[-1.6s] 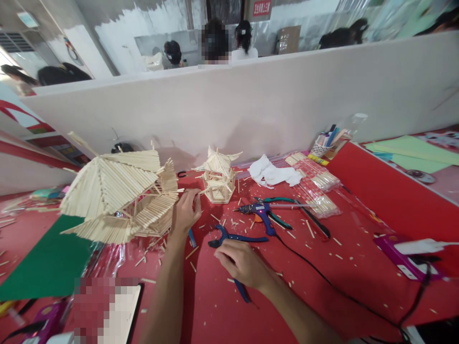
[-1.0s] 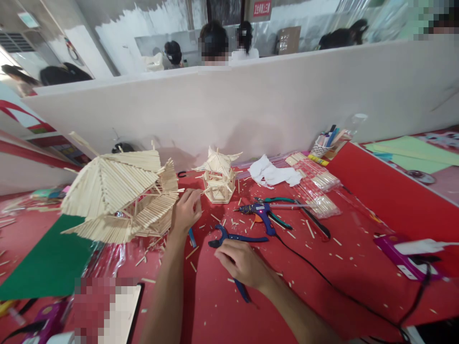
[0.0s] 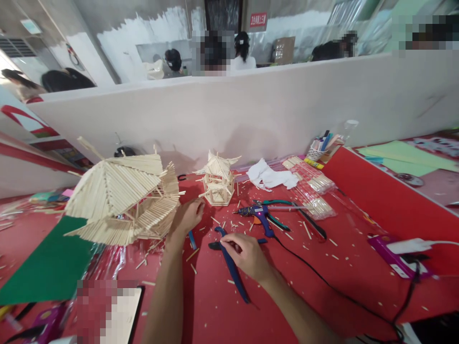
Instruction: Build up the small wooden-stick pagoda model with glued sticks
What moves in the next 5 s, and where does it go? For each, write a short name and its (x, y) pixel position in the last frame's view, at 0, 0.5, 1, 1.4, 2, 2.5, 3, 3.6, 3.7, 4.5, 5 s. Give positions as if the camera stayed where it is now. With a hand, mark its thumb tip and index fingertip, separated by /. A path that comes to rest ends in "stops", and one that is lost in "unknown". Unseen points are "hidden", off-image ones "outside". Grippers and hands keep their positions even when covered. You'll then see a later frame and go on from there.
left hand: (202, 205)/(205, 206) (209, 218)/(212, 220) (199, 220)/(203, 220) (198, 216)/(196, 222) (219, 219)/(217, 221) (226, 219)/(228, 217) (222, 219)/(226, 221) (225, 215)/(229, 214) (224, 215)/(229, 215) (220, 222)/(217, 220) (223, 220)/(226, 218)
right hand: (224, 242)/(221, 244) (235, 229)/(229, 228) (237, 228)/(231, 227) (236, 229)/(230, 229) (240, 225)/(234, 225) (249, 222)/(243, 222) (252, 221)/(246, 222) (256, 220)/(249, 220) stops

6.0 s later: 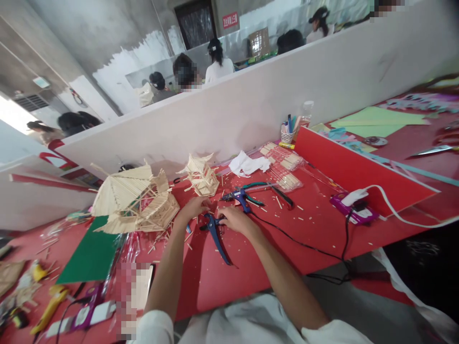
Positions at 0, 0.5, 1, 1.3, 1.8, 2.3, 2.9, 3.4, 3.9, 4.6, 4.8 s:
blue-handled cutter: (215, 232) (219, 241) stops
left hand: (208, 209)/(210, 206) (205, 207)/(206, 207) (209, 212)/(210, 212) (203, 212)/(204, 214) (210, 201)/(212, 203) (216, 209)/(217, 212) (196, 209)/(196, 205) (166, 228)/(164, 230) (167, 231)/(174, 226) (199, 210)/(200, 212) (192, 211)/(195, 211)
right hand: (221, 222)/(217, 221) (224, 226)/(223, 226) (222, 219)/(226, 224) (221, 220)/(227, 225) (220, 220)/(224, 224) (221, 221)/(224, 223) (221, 220)/(225, 225) stops

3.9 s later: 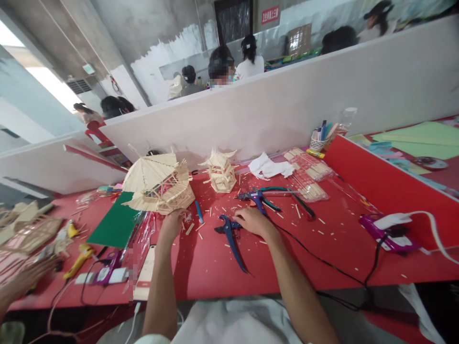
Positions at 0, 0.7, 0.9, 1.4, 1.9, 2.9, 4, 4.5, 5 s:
left hand: (182, 216)/(188, 212) (214, 202)/(214, 204) (207, 202)/(210, 203) (213, 205)/(213, 204) (195, 210)/(194, 208) (215, 186)/(215, 183) (210, 185)/(209, 182) (211, 184)/(212, 181) (217, 204)/(219, 203)
right hand: (233, 217)/(238, 223) (234, 217)/(239, 223) (234, 217)/(238, 223) (234, 217)/(237, 223) (232, 216)/(231, 220) (235, 190)/(232, 189) (223, 188)/(225, 188) (224, 187)/(226, 187) (227, 188)/(229, 191)

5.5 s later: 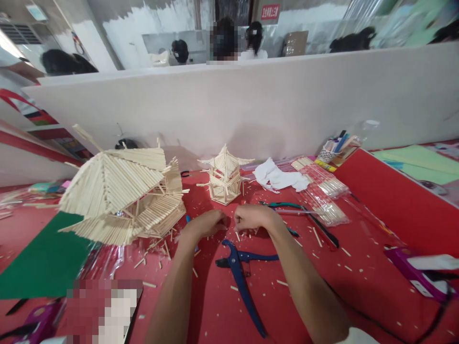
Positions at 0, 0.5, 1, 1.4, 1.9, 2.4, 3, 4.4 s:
left hand: (222, 228)/(225, 230) (215, 223)/(217, 225) (213, 222)/(213, 223) (213, 219)/(212, 222) (215, 217)/(212, 220) (224, 217)/(220, 221) (225, 214)/(222, 219) (211, 221)/(214, 217)
right hand: (238, 230)/(243, 235) (237, 242)/(230, 240) (233, 237)/(231, 236) (235, 239)/(233, 238) (238, 230)/(238, 232) (224, 219)/(226, 222) (224, 215)/(230, 222) (231, 217)/(235, 225)

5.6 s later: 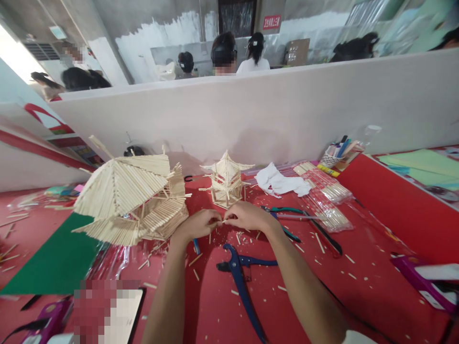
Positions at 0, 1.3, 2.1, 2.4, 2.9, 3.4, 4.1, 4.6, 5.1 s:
left hand: (220, 224)/(221, 227) (218, 230)/(221, 233) (220, 221)/(219, 223) (217, 223)/(219, 227) (217, 225)/(216, 227) (215, 228)/(213, 229) (209, 234)/(208, 230) stops
right hand: (227, 222)/(227, 225) (228, 228)/(225, 232) (222, 220)/(227, 224) (222, 224)/(228, 229) (222, 226)/(225, 230) (221, 227)/(223, 232) (230, 227)/(242, 235) (242, 227)/(245, 232) (232, 235)/(226, 235)

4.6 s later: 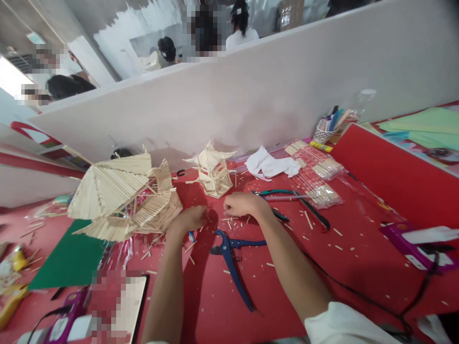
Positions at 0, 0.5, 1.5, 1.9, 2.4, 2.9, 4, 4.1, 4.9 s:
short wooden stick: hidden hidden (201, 199) (199, 197) (194, 194) (187, 187) (189, 183) stops
left hand: (202, 223)/(205, 222) (202, 221)/(201, 223) (204, 204)/(202, 203) (199, 198)/(198, 197) (193, 194)/(192, 194) (185, 189)/(186, 187) (184, 185)/(185, 182) stops
right hand: (230, 213)/(233, 218) (221, 222)/(217, 223) (204, 204)/(201, 200) (201, 197)/(200, 196) (197, 196)/(195, 198) (198, 199)/(195, 201) (196, 207)/(193, 208) stops

